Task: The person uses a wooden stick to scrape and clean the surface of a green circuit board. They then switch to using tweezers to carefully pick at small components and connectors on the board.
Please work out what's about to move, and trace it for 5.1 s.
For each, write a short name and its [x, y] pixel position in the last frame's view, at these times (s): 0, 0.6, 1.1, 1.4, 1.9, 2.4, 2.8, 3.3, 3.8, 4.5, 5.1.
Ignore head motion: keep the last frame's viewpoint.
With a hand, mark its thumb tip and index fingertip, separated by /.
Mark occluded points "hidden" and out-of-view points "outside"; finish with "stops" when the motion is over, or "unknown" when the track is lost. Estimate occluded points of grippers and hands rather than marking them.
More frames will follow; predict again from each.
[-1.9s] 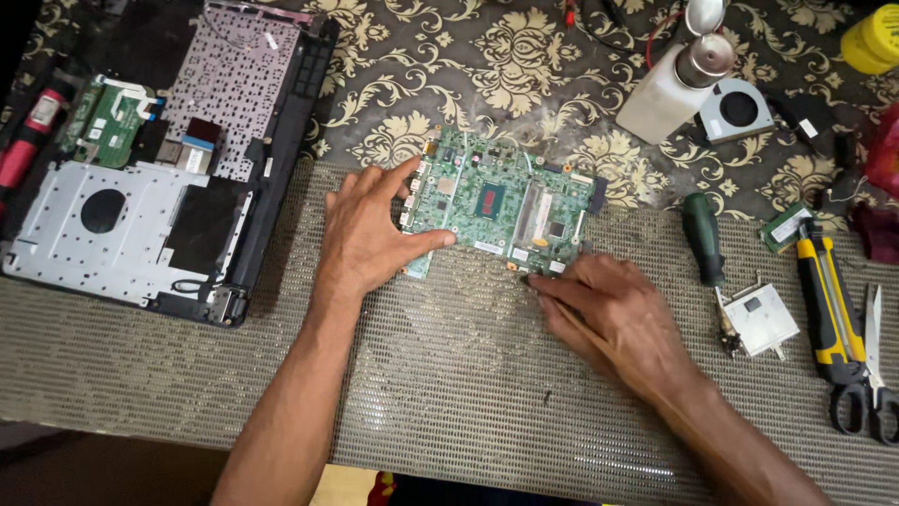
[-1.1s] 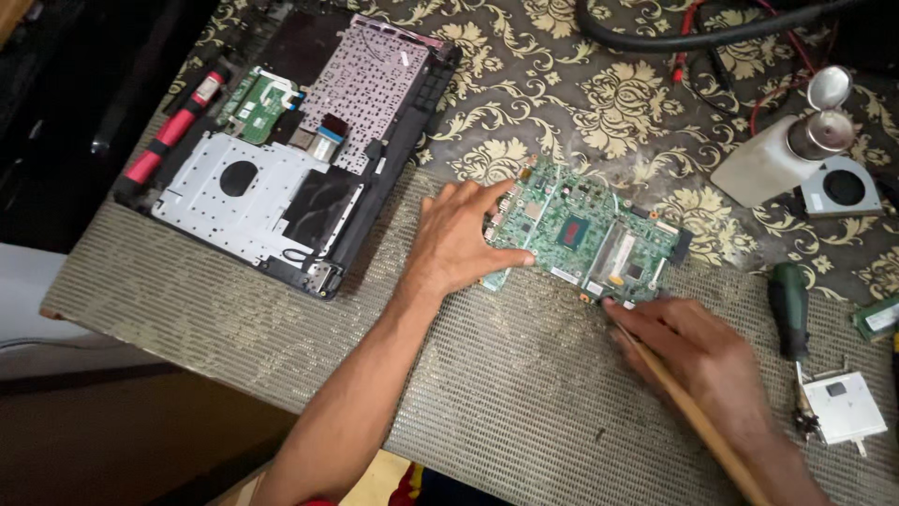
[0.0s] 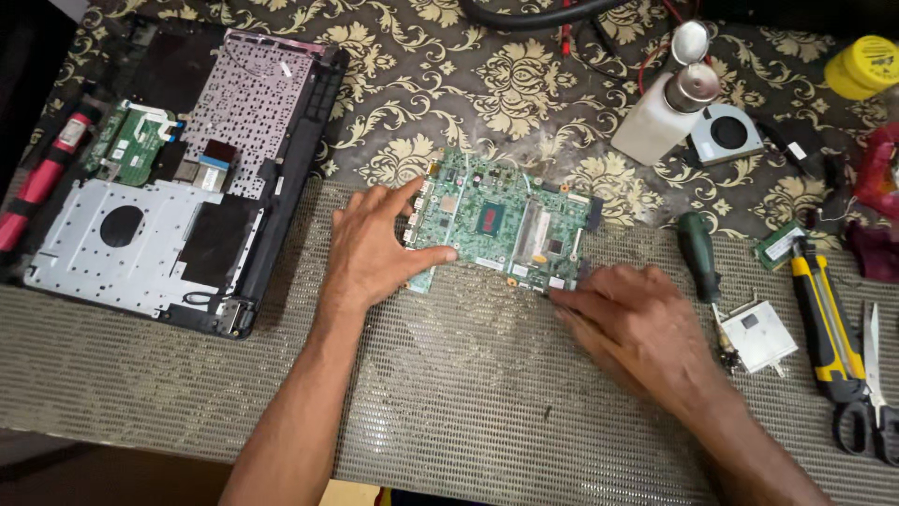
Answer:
green circuit board: [500, 222] [501, 226] [504, 218] [511, 224] [510, 225] [513, 230] [512, 230] [511, 235] stops
long wooden stick brush: [646, 368] [759, 355] [780, 360] [776, 334] [765, 324] [768, 319] [769, 315] [739, 302] [730, 298] [735, 305] [752, 318]
left hand: [454, 262]/[419, 184] [452, 253]/[418, 185] [409, 222]/[401, 171] [415, 238]/[411, 189] [420, 241]/[410, 193] [424, 247]/[419, 200] [424, 251]/[416, 204] [425, 253]/[415, 205] [423, 255]/[418, 204] [425, 239]/[425, 203] [459, 224]/[403, 181]
right hand: [555, 314]/[553, 303] [600, 275]/[591, 253] [613, 261]/[599, 238] [630, 250]/[615, 231] [631, 257]/[620, 230] [641, 254]/[628, 229] [648, 251]/[632, 228] [644, 250]/[630, 227] [643, 249]/[632, 227] [634, 253]/[623, 231] [632, 259]/[620, 235]

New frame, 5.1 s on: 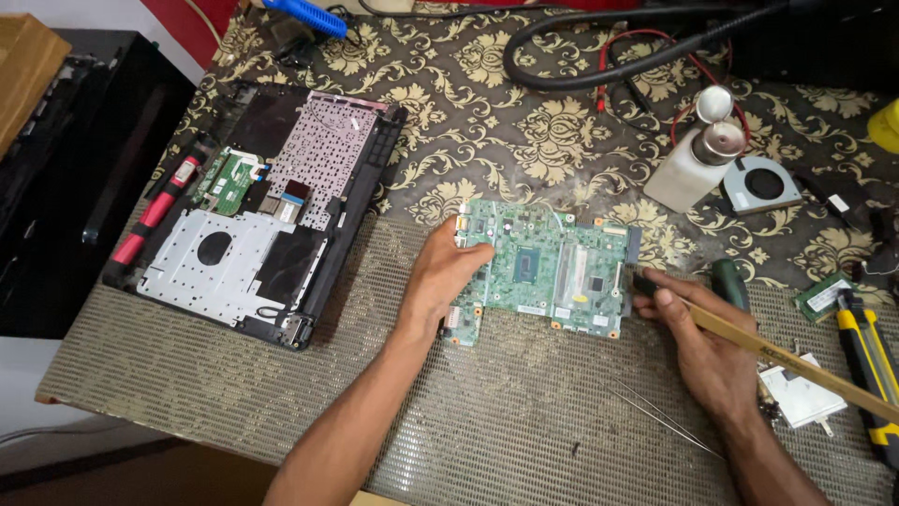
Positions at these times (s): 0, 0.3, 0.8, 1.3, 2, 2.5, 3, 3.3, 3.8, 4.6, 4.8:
long wooden stick brush: [780, 356] [785, 355] [787, 358] [798, 363] [792, 359] [795, 359] [786, 352] [786, 352] [786, 354] [819, 344] [815, 352]
left hand: [496, 253]/[448, 214] [493, 253]/[448, 215] [493, 251]/[445, 214] [483, 252]/[496, 233] [472, 251]/[477, 235] [484, 260]/[485, 238] [488, 258]/[464, 221] [486, 251]/[449, 220] [490, 250]/[447, 215] [473, 237]/[474, 223] [488, 250]/[477, 230]

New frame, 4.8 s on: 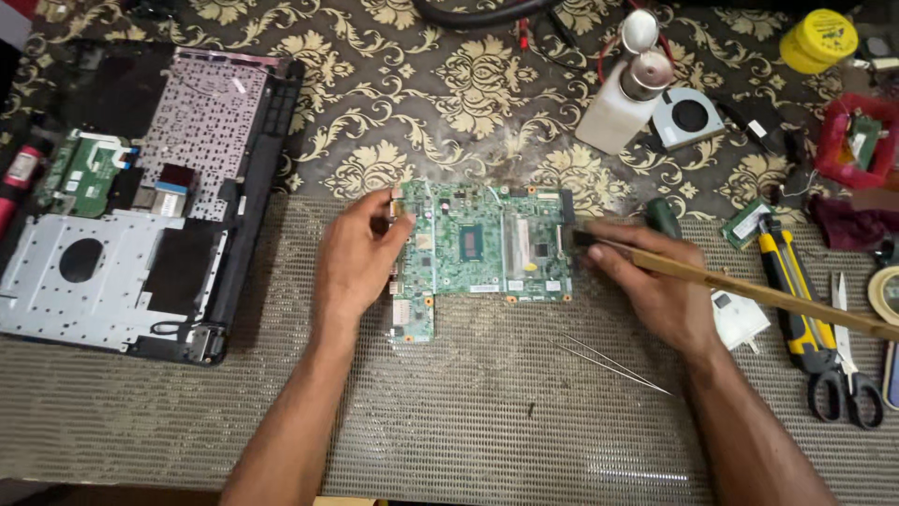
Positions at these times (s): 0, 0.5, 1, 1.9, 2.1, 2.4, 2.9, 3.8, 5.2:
long wooden stick brush: [744, 288] [723, 352] [712, 398] [703, 316] [710, 240] [682, 209] [718, 245] [768, 266] [749, 208]
right hand: [590, 249]/[589, 225] [557, 295]/[536, 286] [556, 302]/[547, 293] [554, 313]/[547, 312] [570, 285]/[567, 275] [517, 311]/[515, 296] [560, 288]/[559, 280] [617, 315]/[621, 307] [568, 174]/[572, 162]

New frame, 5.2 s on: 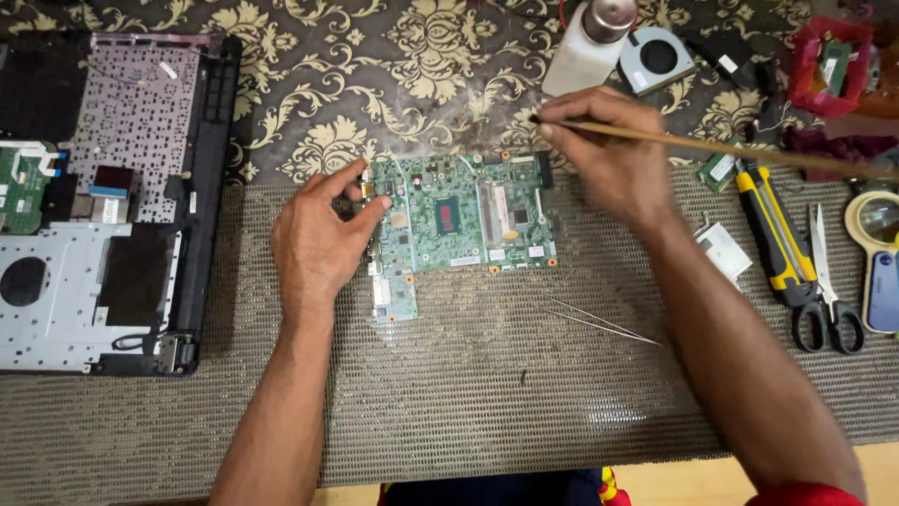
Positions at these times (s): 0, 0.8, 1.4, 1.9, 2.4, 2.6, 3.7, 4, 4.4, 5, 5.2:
long wooden stick brush: [716, 148] [737, 115] [788, 160] [727, 198] stops
metal tweezers: [603, 322] [603, 322] [603, 322] [603, 322] [593, 323] [599, 318] [587, 165] [587, 168] [586, 167] [600, 172] [607, 166]
left hand: [383, 204]/[360, 164] [384, 203]/[362, 162] [407, 348]/[401, 242] [390, 344]/[395, 238] [385, 312]/[381, 258] [376, 307]/[370, 253] [377, 300]/[371, 251] [378, 303]/[372, 250] [376, 303]/[369, 248] [375, 303]/[368, 248] [381, 313]/[371, 257]
right hand: [530, 134]/[534, 121] [549, 131]/[549, 123] [726, 261]/[749, 227] [703, 297]/[704, 264] [598, 347]/[587, 319] [627, 360]/[598, 290] [558, 157]/[541, 159] [555, 160]/[539, 162] [560, 160]/[544, 160] [557, 162]/[543, 160] [567, 155]/[551, 152]

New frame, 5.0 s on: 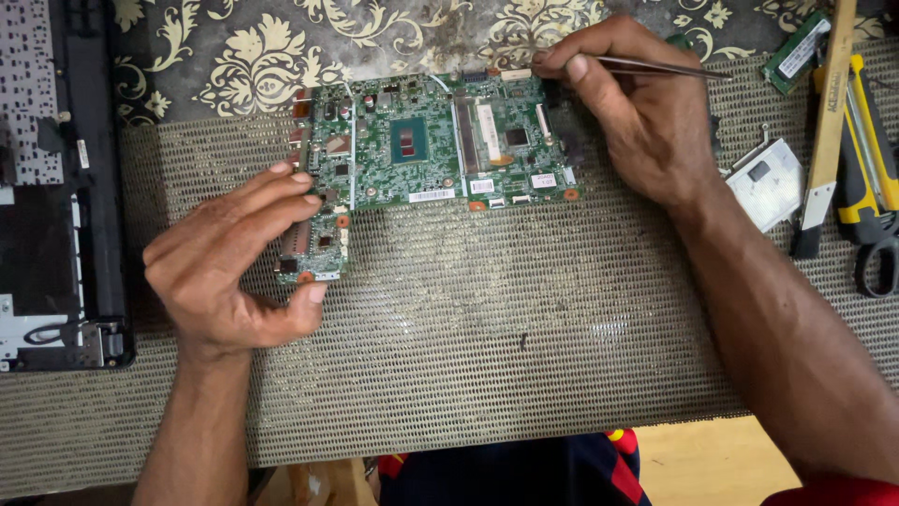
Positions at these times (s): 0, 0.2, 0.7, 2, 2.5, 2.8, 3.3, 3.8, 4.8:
green circuit board: [426, 145] [429, 146] [437, 157] [426, 162] [427, 159] [423, 179] [424, 175] [426, 147] [436, 179]
metal tweezers: [635, 67] [645, 58] [634, 81] [660, 163] [608, 123] [601, 164] [486, 286] [600, 183] [576, 61]
left hand: [322, 278]/[312, 200] [339, 283]/[321, 210] [390, 287]/[377, 231] [249, 213]/[253, 242] [313, 260]/[323, 212] [273, 251]/[276, 205] [295, 249]/[287, 184] [358, 303]/[377, 258] [339, 243]/[283, 138]
right hand: [572, 55]/[552, 54] [588, 43]/[564, 39] [596, 104]/[580, 98] [638, 203]/[623, 202] [579, 185]/[607, 148] [570, 213]/[590, 188] [440, 353]/[485, 285] [597, 231]/[571, 166] [578, 80]/[564, 61]

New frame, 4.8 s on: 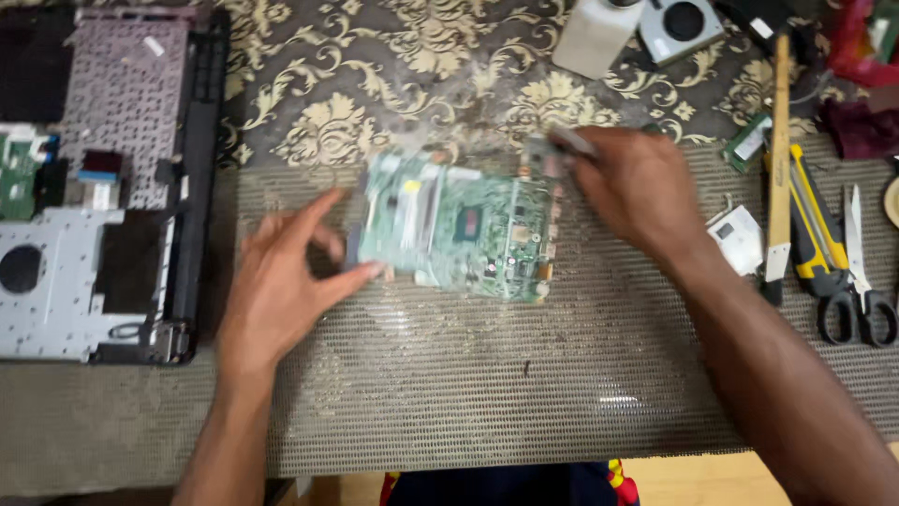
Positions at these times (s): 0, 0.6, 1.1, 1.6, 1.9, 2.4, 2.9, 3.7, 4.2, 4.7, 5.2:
green circuit board: [458, 225] [443, 225] stops
metal tweezers: [573, 142] [561, 161] [629, 177] [601, 200] [592, 207] stops
left hand: [374, 272]/[340, 187] [391, 315]/[354, 176] stops
right hand: [573, 156]/[562, 142] [565, 175]/[539, 188] [620, 152]/[573, 173] [555, 206]/[548, 183] [544, 208]/[534, 196] [533, 212]/[531, 198] [533, 211]/[530, 198] [531, 214]/[527, 201] [531, 211]/[530, 200] [533, 211]/[531, 198] [531, 215]/[528, 205]

